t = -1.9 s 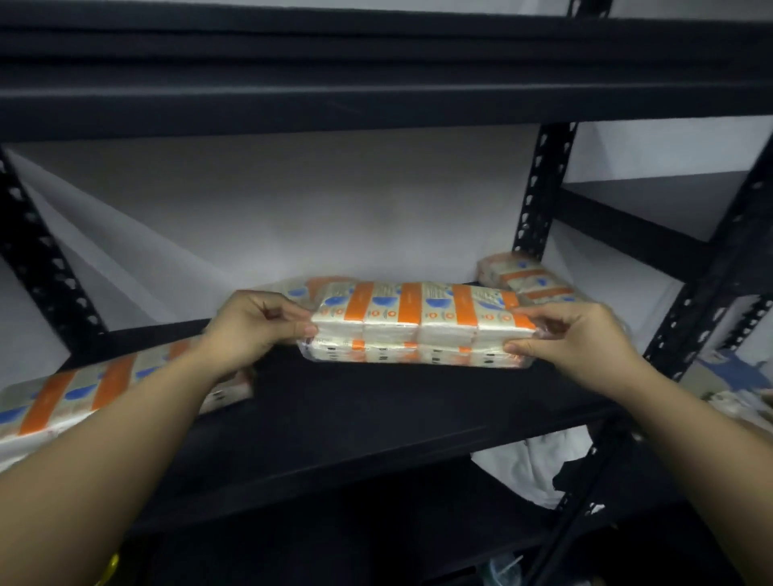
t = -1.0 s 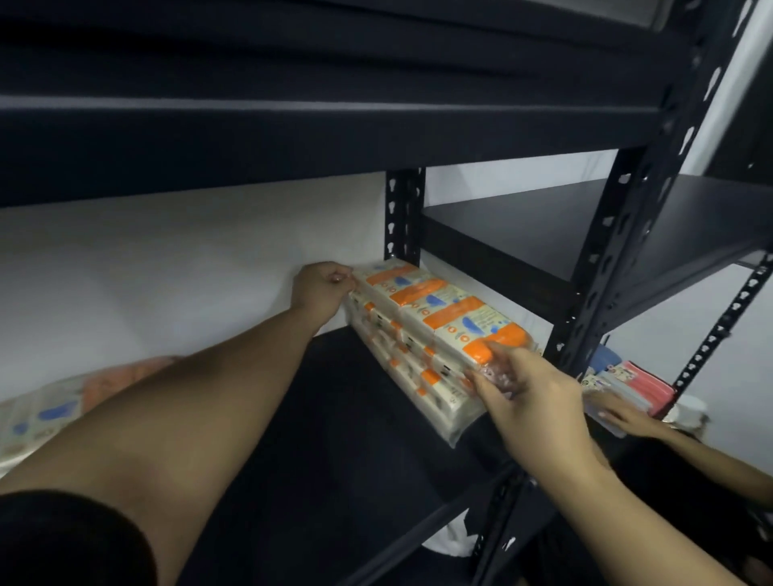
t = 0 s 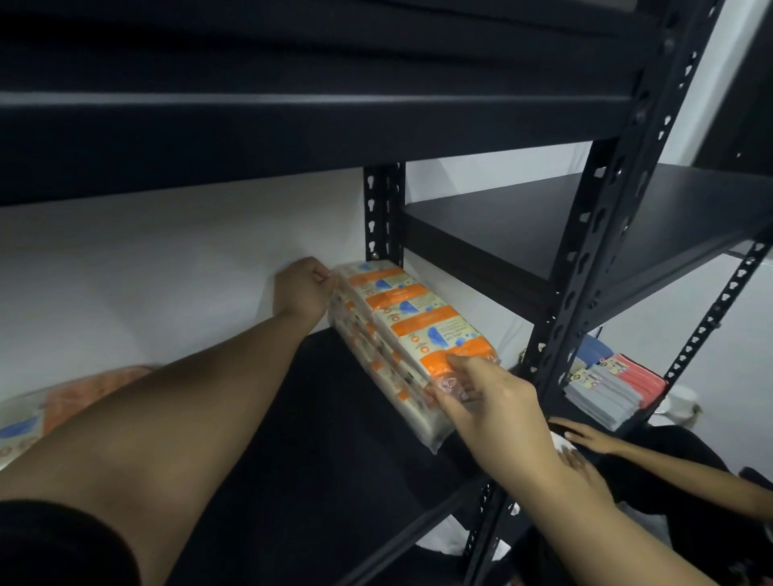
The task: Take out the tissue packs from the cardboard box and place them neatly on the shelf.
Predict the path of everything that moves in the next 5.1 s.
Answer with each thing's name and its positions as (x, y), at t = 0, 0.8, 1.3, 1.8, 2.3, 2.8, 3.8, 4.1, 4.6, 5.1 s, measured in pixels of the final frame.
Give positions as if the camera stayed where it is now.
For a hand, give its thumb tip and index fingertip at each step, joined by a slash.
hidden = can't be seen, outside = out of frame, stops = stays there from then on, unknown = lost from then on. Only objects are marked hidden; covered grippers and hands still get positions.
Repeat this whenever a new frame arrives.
orange and white tissue pack: (408, 324) (404, 318) (376, 354) (260, 443) stops
left hand: (333, 276)/(330, 283) (332, 274)/(317, 286) (327, 331)/(307, 345) (96, 497)/(87, 481) outside outside outside outside outside outside
right hand: (434, 391)/(449, 358) (426, 385)/(445, 349) (396, 427)/(420, 400) (171, 585)/(201, 519) outside/(145, 545) (107, 580)/(150, 511) outside outside outside outside/(27, 538)

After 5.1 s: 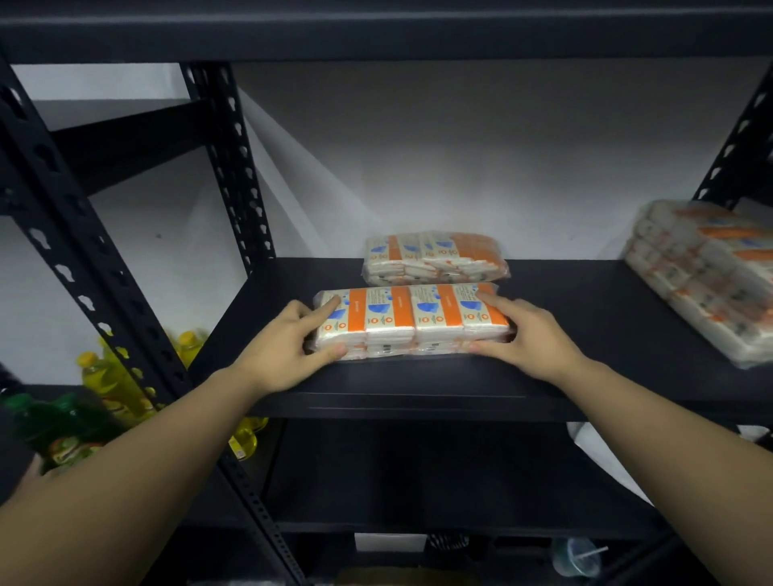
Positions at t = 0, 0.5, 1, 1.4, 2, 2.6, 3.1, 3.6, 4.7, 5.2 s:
orange and white tissue pack: (411, 321) (412, 320) (485, 276) (654, 239) outside outside (770, 226) outside outside outside
left hand: (340, 346)/(332, 294) (328, 346)/(330, 309) (390, 288)/(398, 263) (539, 225)/(541, 215) (668, 174)/(673, 169) (671, 177)/(671, 194) (660, 180)/(644, 196) (744, 273)/(691, 237) (742, 312)/(691, 269) (733, 335)/(688, 293)
right hand: (472, 345)/(480, 288) (487, 347)/(483, 296) (569, 310)/(570, 265) (765, 282)/outside outside outside outside outside outside (763, 323)/outside

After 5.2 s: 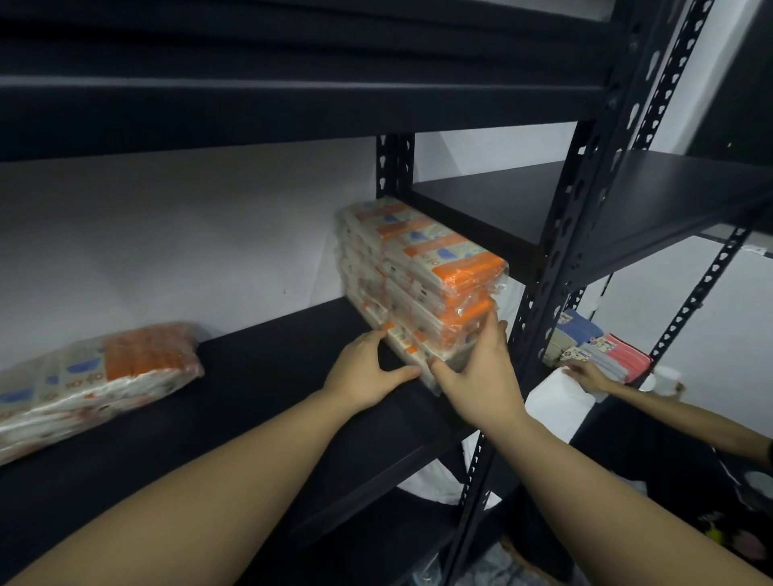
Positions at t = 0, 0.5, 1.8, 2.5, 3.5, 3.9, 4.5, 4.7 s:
tissue pack with wide orange end: (94, 382) (94, 382) (50, 409) (237, 406) (330, 375) (312, 306) (385, 216) (400, 204)
left hand: (421, 368)/(387, 328) (430, 360)/(390, 327) (143, 450)/(128, 379) (233, 452)/(236, 374) (320, 411)/(265, 369) (316, 413)/(262, 370) (322, 434)/(300, 377) (322, 433)/(299, 376)
right hand: (428, 360)/(476, 310) (427, 359)/(466, 308) (304, 495)/(337, 441) (306, 495)/(362, 388) (353, 438)/(381, 359) (329, 373)/(369, 289) (391, 228)/(422, 209) (409, 213)/(448, 182)

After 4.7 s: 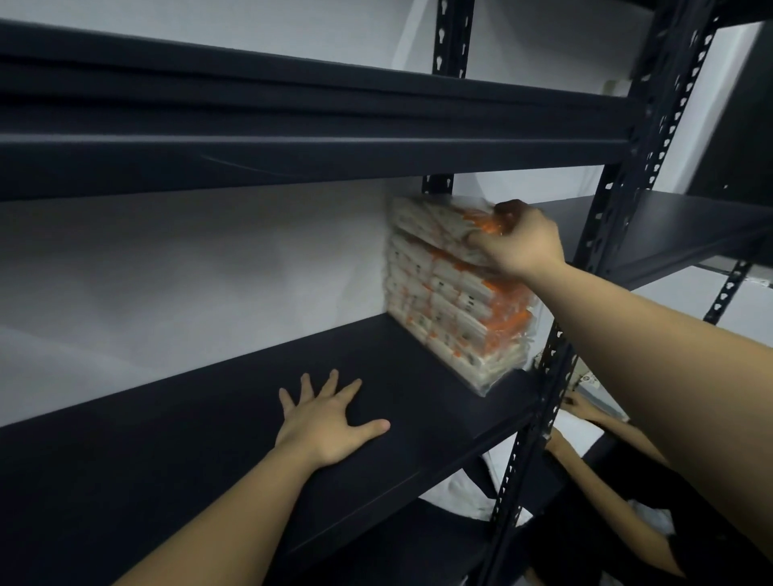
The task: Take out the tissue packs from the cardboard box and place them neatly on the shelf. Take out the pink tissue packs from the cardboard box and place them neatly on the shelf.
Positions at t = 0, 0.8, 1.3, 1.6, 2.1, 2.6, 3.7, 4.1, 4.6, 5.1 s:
left hand: (388, 422)/(359, 376) (388, 420)/(357, 376) (368, 446)/(350, 403) (305, 512)/(293, 460) outside outside outside outside outside outside
right hand: (468, 234)/(496, 211) (461, 248)/(498, 220) (455, 301)/(477, 268) (361, 440)/(375, 388) outside/(276, 543) outside outside outside outside outside

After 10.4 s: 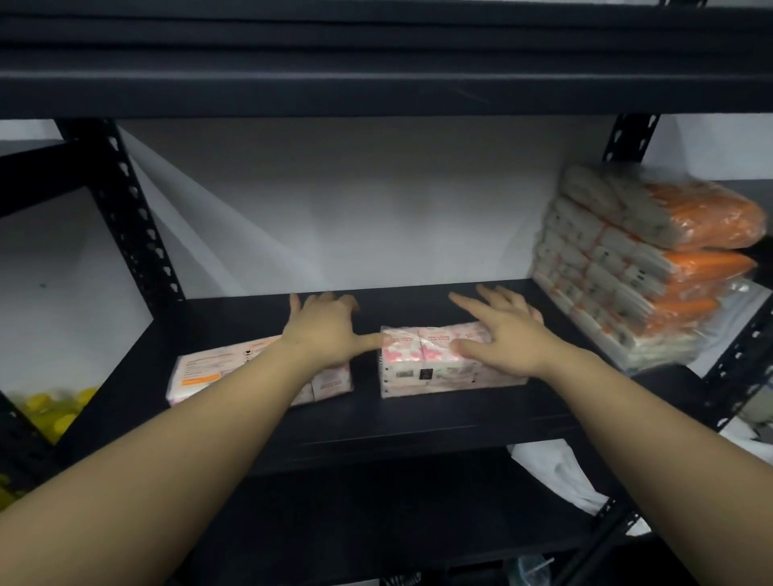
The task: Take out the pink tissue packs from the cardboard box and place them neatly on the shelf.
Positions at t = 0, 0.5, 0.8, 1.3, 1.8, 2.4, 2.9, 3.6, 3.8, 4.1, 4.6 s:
pink tissue pack: (453, 359) (440, 356) (417, 339) (417, 341) (421, 342) (421, 342) (421, 342) (418, 342) (421, 342) (436, 354) (430, 371)
pink tissue pack: (257, 372) (252, 374) (252, 374) (253, 375) (259, 348) (241, 347) (241, 386) (256, 379) (268, 370) (270, 360) (277, 355)
left hand: (394, 334)/(358, 310) (340, 331)/(301, 347) (335, 334)/(299, 352) (340, 332)/(305, 345) (314, 302)/(304, 287) (220, 293)/(214, 269) (192, 390)/(179, 375) (279, 334)/(231, 329) (321, 349)/(255, 330) (284, 366)/(285, 308) (320, 347)/(288, 308)
right hand: (452, 342)/(450, 292) (422, 342)/(451, 341) (404, 362)/(426, 327) (400, 367)/(425, 328) (344, 354)/(365, 318) (240, 375)/(266, 306) (227, 410)/(220, 344) (329, 329)/(336, 309) (381, 345)/(383, 312) (387, 344)/(409, 320) (420, 314)/(455, 310)

